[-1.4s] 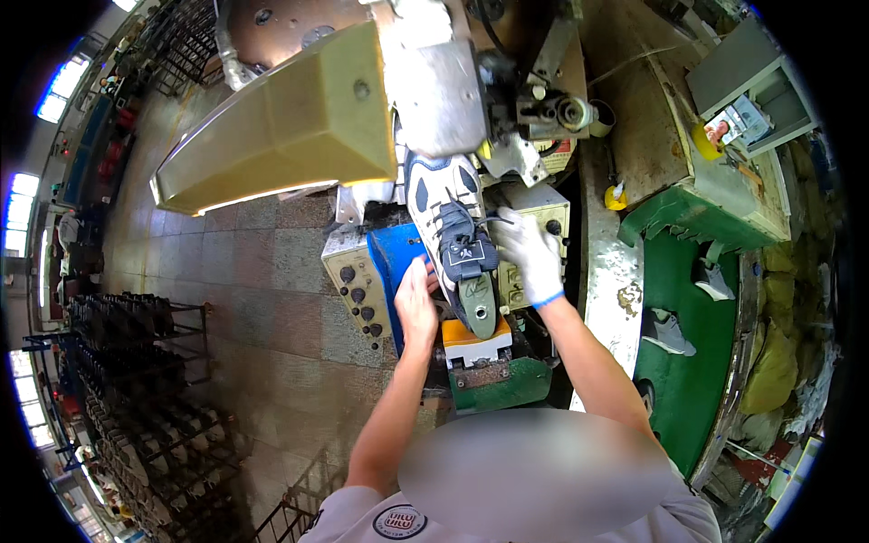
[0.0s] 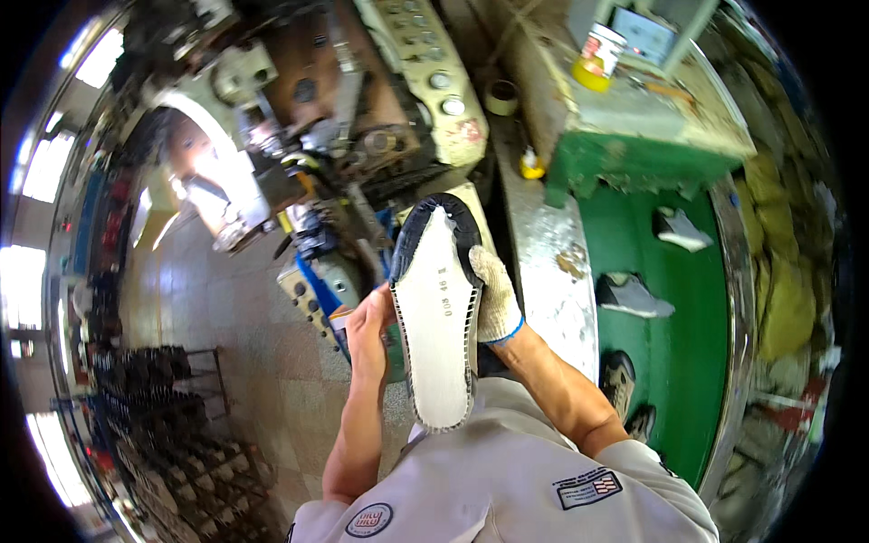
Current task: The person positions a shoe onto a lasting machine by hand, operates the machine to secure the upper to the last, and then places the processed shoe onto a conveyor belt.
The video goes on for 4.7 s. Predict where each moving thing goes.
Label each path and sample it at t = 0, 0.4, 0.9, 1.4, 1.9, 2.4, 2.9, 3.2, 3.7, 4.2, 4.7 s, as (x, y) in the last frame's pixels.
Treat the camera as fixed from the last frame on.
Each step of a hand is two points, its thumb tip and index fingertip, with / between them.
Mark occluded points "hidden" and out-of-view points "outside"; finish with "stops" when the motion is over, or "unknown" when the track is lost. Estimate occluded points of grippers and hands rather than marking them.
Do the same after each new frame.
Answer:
beige and black shoe on a last: (439, 312) (554, 318) (624, 343) (657, 401) (657, 401) (657, 401) (657, 401) (657, 401) (657, 401) (657, 401) hidden
gray shoe with black laces on a last: (633, 297) (633, 297) (633, 297) (626, 314) (556, 280) (387, 266) (346, 239) (355, 238) (361, 246) (375, 246) (396, 230)
left hand: (380, 294)/(403, 289) (553, 253)/(565, 268) (620, 308)/(609, 314) (533, 305)/(529, 305) (491, 250)/(493, 242) (333, 251)/(336, 248) (292, 230)/(295, 223) (303, 239)/(333, 232) (309, 242)/(337, 238) (320, 250)/(337, 248) (403, 315)/(377, 308)
right hand: (478, 248)/(434, 236) (625, 291)/(572, 267) (658, 317)/(643, 316) (634, 305)/(629, 315) (585, 288)/(556, 278) (398, 237)/(390, 234) (346, 213)/(346, 203) (352, 210)/(349, 207) (356, 214)/(350, 224) (378, 211)/(371, 215) (494, 258)/(488, 250)

